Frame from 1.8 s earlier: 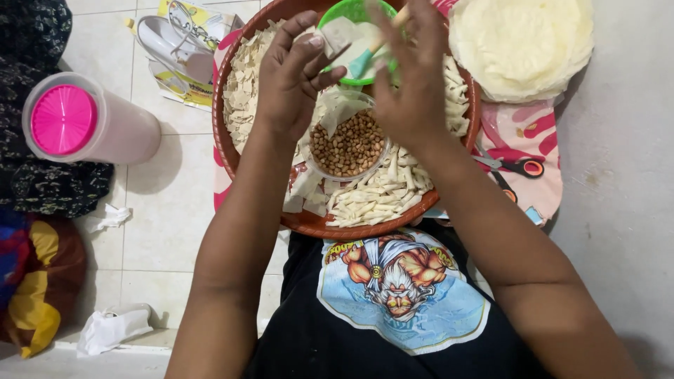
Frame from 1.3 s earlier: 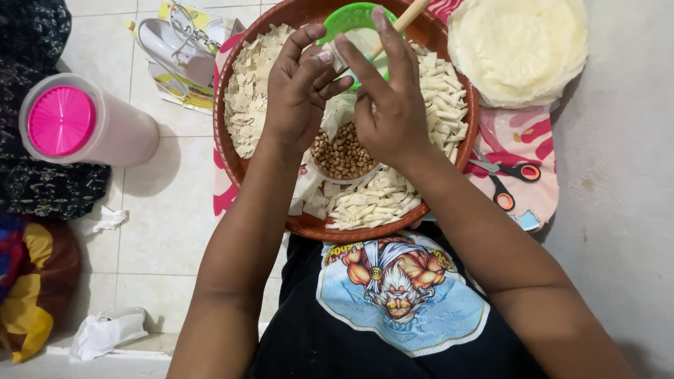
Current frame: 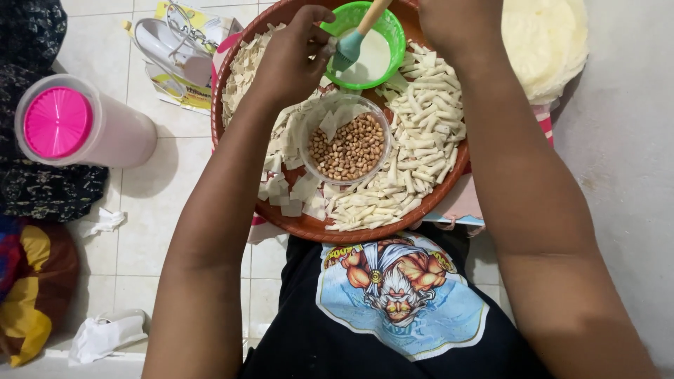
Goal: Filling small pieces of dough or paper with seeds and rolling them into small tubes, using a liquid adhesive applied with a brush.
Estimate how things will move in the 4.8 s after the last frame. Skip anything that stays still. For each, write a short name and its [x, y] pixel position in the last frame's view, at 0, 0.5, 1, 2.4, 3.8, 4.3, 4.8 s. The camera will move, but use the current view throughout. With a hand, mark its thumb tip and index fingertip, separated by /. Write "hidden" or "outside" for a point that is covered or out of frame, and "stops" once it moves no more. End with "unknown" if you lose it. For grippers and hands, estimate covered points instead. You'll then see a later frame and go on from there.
teal silicone brush with wooden handle: [365, 23] [394, 25] [390, 44] [411, 30] stops
small square dough wrapper: [333, 46] [342, 46] [350, 44] [360, 52] [366, 74] [379, 65] [383, 62]
left hand: [325, 54]/[328, 20] [324, 48]/[325, 19] [333, 48]/[330, 30] [340, 62]/[335, 34] [354, 84]/[353, 72] [362, 80]/[348, 63] [366, 76]/[362, 71]
right hand: [449, 11]/[454, 8] [457, 6]/outside [422, 56]/[423, 11] [384, 75]/[382, 35] [377, 71]/[381, 73] [384, 73]/[384, 61] [394, 64]/[393, 55]

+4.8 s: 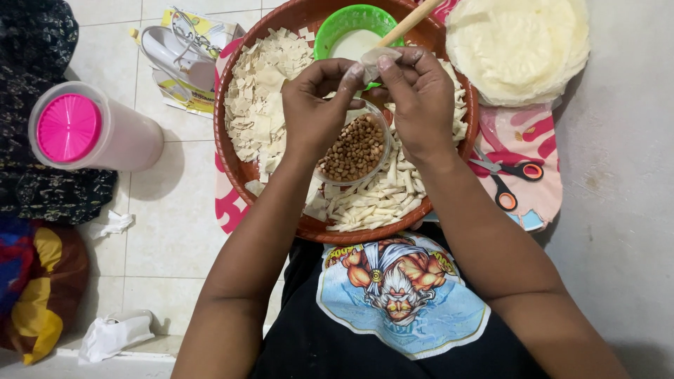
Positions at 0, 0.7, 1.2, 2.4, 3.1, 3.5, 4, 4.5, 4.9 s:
small square dough wrapper: [376, 62] [374, 66] [378, 67] [356, 90] [350, 79] [347, 93] [346, 99] [346, 100] [350, 109]
left hand: [359, 77]/[355, 71] [361, 77]/[349, 73] [366, 81]/[357, 70] [361, 91]/[350, 86] [349, 89]/[347, 80] [347, 106]/[343, 91] [345, 109]/[345, 87] [344, 111]/[337, 89] [350, 116]/[338, 102]
right hand: [387, 64]/[386, 54] [386, 75]/[381, 65] [389, 74]/[387, 62] [376, 121]/[365, 91] [373, 117]/[356, 77] [371, 122]/[354, 91] [375, 129]/[364, 105] [371, 131]/[356, 112] [365, 125]/[358, 104]

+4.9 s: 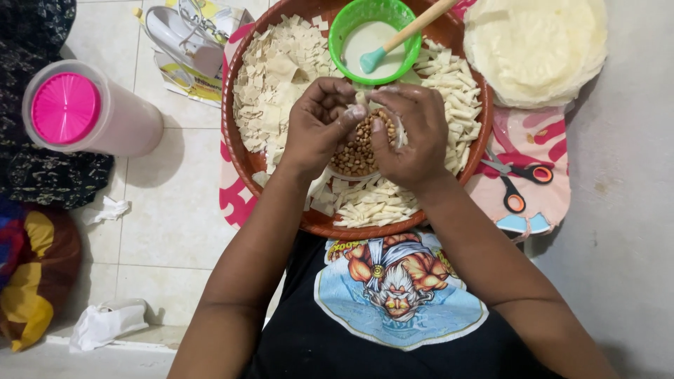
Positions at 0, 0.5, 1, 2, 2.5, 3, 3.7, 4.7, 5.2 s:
small square dough wrapper: [361, 101] [411, 135] hidden hidden hidden hidden hidden hidden hidden
small square dough wrapper: hidden hidden hidden hidden [296, 179] [359, 148] [352, 110] [339, 97] [343, 94]
left hand: [359, 107]/[348, 92] [412, 141]/[402, 129] [448, 165]/[452, 160] [301, 196]/[302, 180] [296, 185]/[292, 176] [342, 158]/[351, 152] [345, 108]/[350, 113] [326, 97]/[322, 89] [332, 101]/[326, 85]
right hand: [377, 118]/[370, 96] [539, 106]/[570, 81] [541, 125]/[564, 104] [407, 167]/[401, 164] [409, 166]/[402, 161] [365, 145]/[363, 140] [366, 124]/[360, 117] [352, 147]/[356, 136] [355, 109]/[354, 102]

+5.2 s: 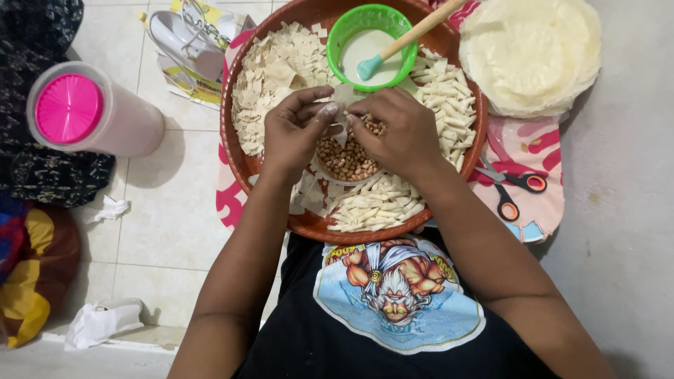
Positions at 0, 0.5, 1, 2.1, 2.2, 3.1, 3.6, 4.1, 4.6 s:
teal silicone brush with wooden handle: [409, 37] [409, 37] [409, 37] [409, 37] [409, 37] [409, 37] [396, 30] [401, 7] [424, 23]
small square dough wrapper: [342, 101] [340, 101] [350, 96] [349, 98] [348, 98] [344, 59] [336, 24] [348, 29] [356, 20]
left hand: [331, 108]/[326, 91] [335, 114]/[327, 96] [336, 117]/[332, 101] [331, 114]/[337, 108] [330, 109]/[339, 104] [328, 66]/[333, 65] [324, 25]/[325, 23] [343, 31]/[341, 22] [335, 23]/[347, 27]
right hand: [354, 116]/[353, 109] [355, 113]/[351, 107] [353, 113]/[352, 107] [350, 113]/[348, 106] [350, 114]/[345, 105] [443, 22]/outside outside outside outside

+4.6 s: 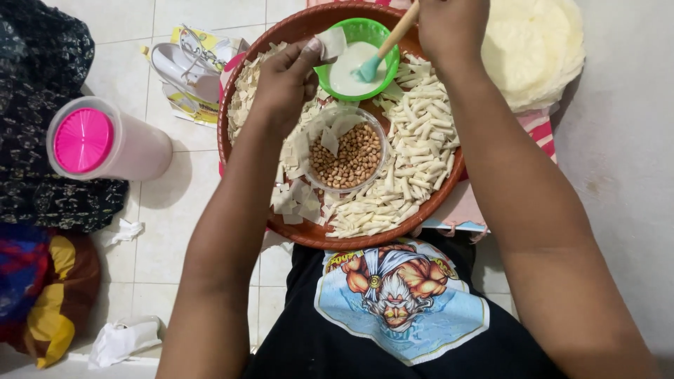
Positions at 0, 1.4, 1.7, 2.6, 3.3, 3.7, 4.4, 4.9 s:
small square dough wrapper: [332, 43] [350, 87] [343, 87] [349, 93] [340, 101] [346, 98] [360, 115] [378, 114]
left hand: [313, 48]/[325, 50] [338, 99]/[342, 90] [337, 97]/[335, 85] [346, 99]/[332, 97] [349, 110]/[329, 103] [353, 109]/[336, 100] [354, 112]/[349, 113] [371, 129]/[365, 111]
right hand: outside [350, 96]/[352, 87] [346, 98]/[348, 91] [365, 101]/[343, 88] [366, 115]/[340, 102] [371, 119]/[339, 91] [356, 125]/[360, 107] [377, 126]/[378, 115]

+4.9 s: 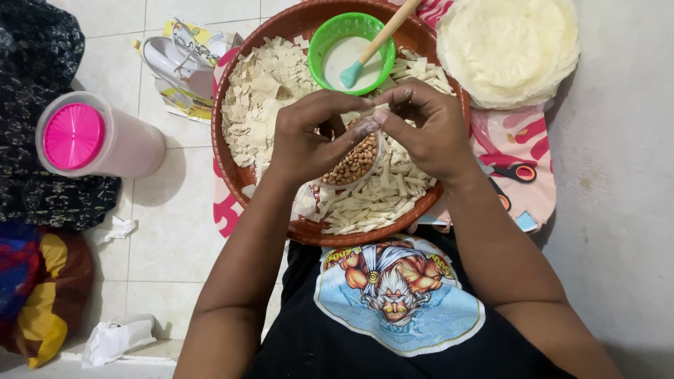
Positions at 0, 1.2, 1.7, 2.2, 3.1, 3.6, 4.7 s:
small square dough wrapper: hidden hidden [268, 177] [303, 164] [261, 143] hidden hidden
thin translucent dough wrapper piece: hidden [326, 141] [326, 141] [326, 141] [326, 141] [326, 141] [339, 126]
left hand: [370, 122]/[364, 104] [269, 184]/[269, 175] [269, 187]/[270, 170] [291, 164]/[292, 149] [256, 157]/[252, 139] [297, 151]/[287, 138] [340, 137]/[337, 118]
right hand: [376, 119]/[377, 107] [436, 138]/[432, 130] [415, 132]/[408, 128] [352, 165]/[347, 146] [351, 122]/[336, 112] [337, 129]/[333, 119] [356, 120]/[352, 115]

